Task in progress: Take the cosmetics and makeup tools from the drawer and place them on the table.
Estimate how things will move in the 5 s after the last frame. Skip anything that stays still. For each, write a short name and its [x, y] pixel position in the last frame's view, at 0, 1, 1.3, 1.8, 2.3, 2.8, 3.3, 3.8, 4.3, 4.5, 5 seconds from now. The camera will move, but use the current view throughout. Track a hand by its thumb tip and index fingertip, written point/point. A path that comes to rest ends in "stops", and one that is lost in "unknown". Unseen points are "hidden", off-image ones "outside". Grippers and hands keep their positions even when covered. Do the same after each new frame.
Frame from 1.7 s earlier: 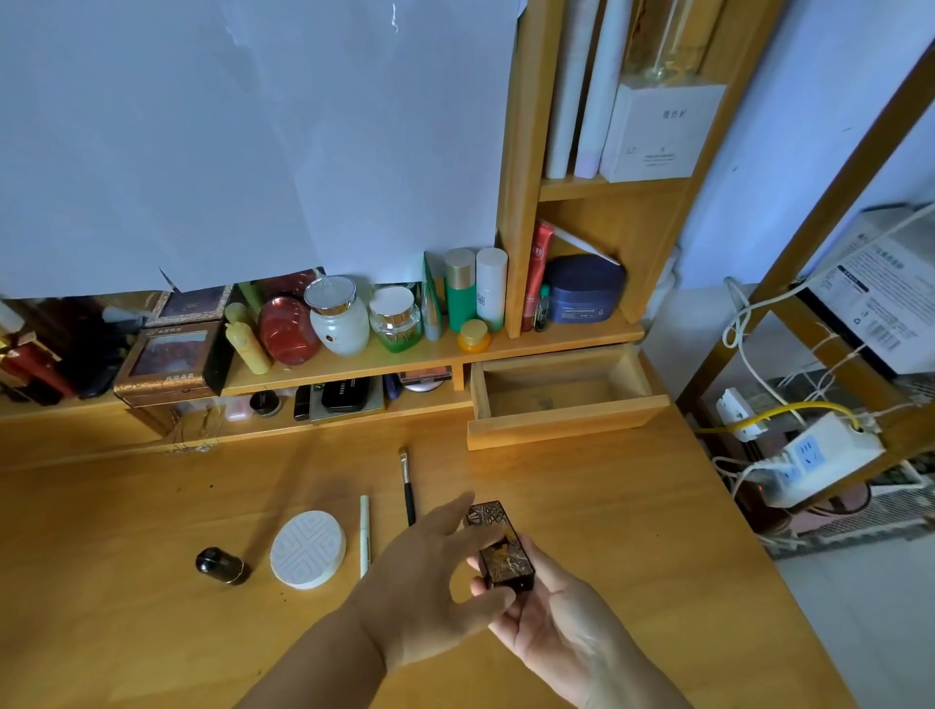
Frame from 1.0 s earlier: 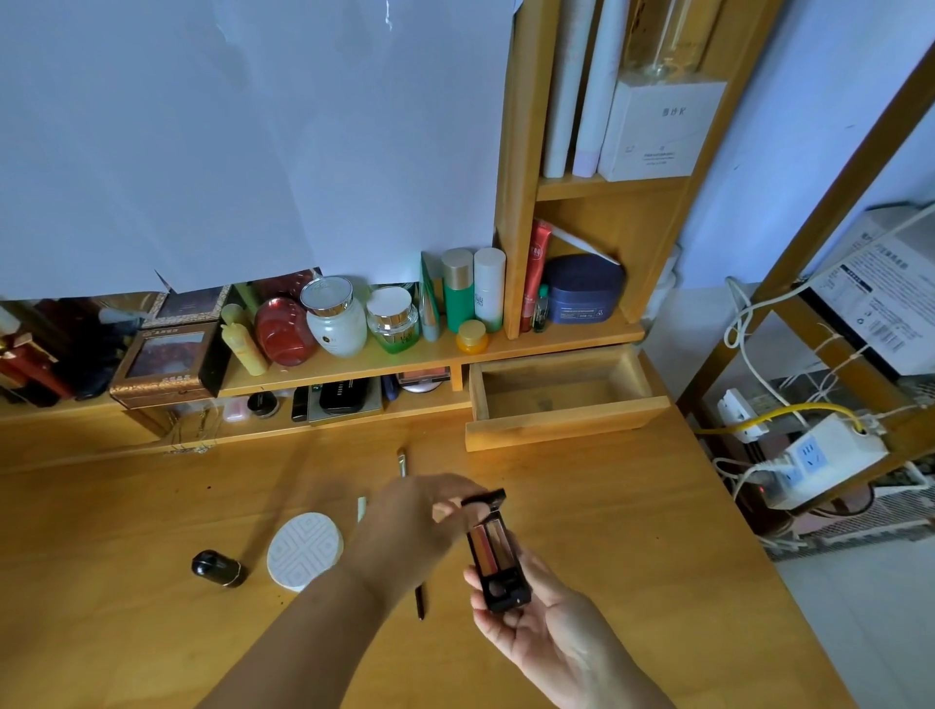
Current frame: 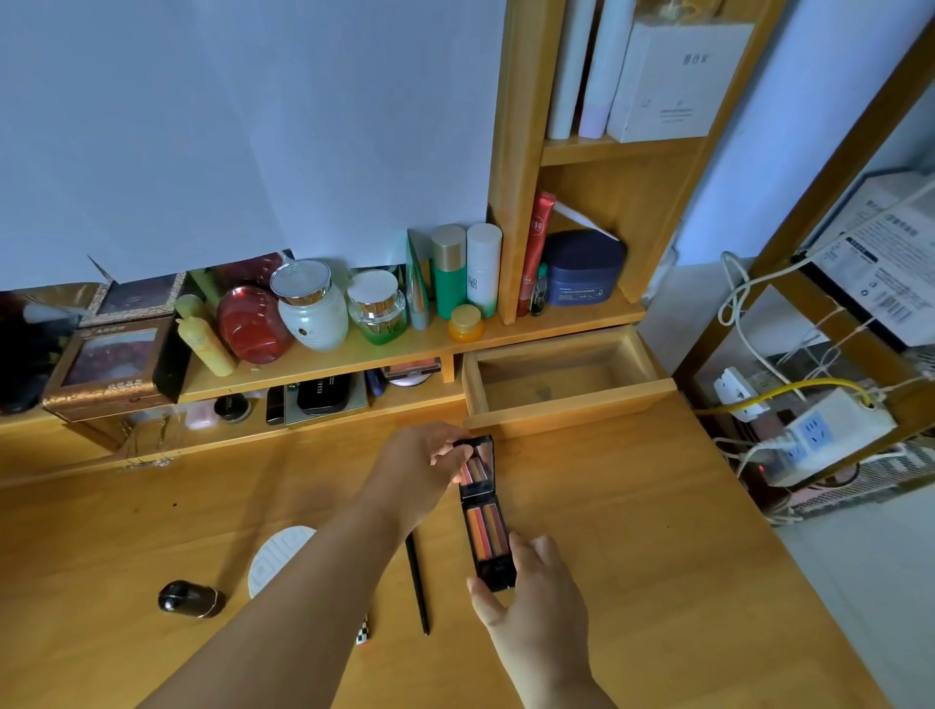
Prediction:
white eyeliner pen with checkered end: [362, 632] [362, 632] [327, 587] [340, 574] [286, 694] [327, 691] [368, 689] [387, 570] [379, 564] stops
small white eyeliner cap: [352, 517] [352, 517] [347, 518] [354, 514] [298, 590] [285, 563] [273, 536] [353, 565] stops
left hand: [469, 445]/[480, 438] [304, 690]/[309, 635] outside/[284, 665] [264, 667]/[284, 624] [292, 565]/[331, 584] [306, 589]/[342, 599] [283, 535]/[309, 535] [352, 547]/[368, 524] [353, 604]/[347, 550] [337, 639]/[320, 580] [329, 596]/[302, 510]
right hand: [467, 563]/[506, 510] [371, 621]/[379, 570] [323, 589]/[351, 580] [360, 575]/[368, 590] [290, 681]/[289, 702] [323, 650]/[275, 686] [357, 649]/[339, 649] [385, 537]/[378, 539] [367, 532]/[374, 534] [366, 531]/[372, 536] [391, 550]/[388, 553]

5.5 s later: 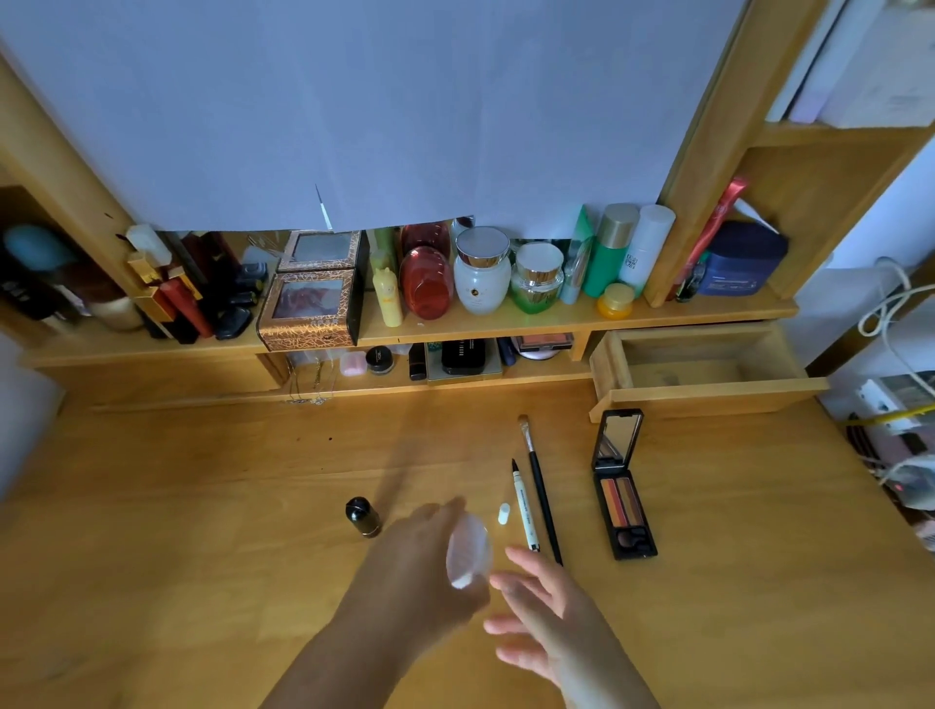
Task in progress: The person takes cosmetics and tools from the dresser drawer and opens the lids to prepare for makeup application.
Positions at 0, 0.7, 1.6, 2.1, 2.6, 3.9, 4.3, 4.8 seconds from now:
round white powder compact: [465, 551] [469, 588] [445, 565] [446, 521] [442, 519] [431, 521] stops
black lipstick cap: [361, 513] [361, 513] [361, 513] [361, 513] [361, 513] [292, 504] [254, 536] [258, 539]
rose-gold lipstick tube: [370, 528] [370, 528] [370, 528] [370, 528] [370, 528] [373, 600] [378, 575] [371, 558]
left hand: [488, 560]/[475, 470] [479, 628]/[487, 549] [433, 467]/[435, 474] [427, 441]/[436, 446] [426, 447]/[430, 432] [292, 488]/[296, 469] [265, 537]/[264, 518] [273, 537]/[260, 491]
right hand: [492, 588]/[495, 556] [468, 644]/[445, 566] [437, 628]/[443, 574] [427, 574]/[457, 532] [428, 579]/[465, 514] [342, 639]/[340, 612] [354, 611]/[348, 599] [346, 587]/[338, 569]

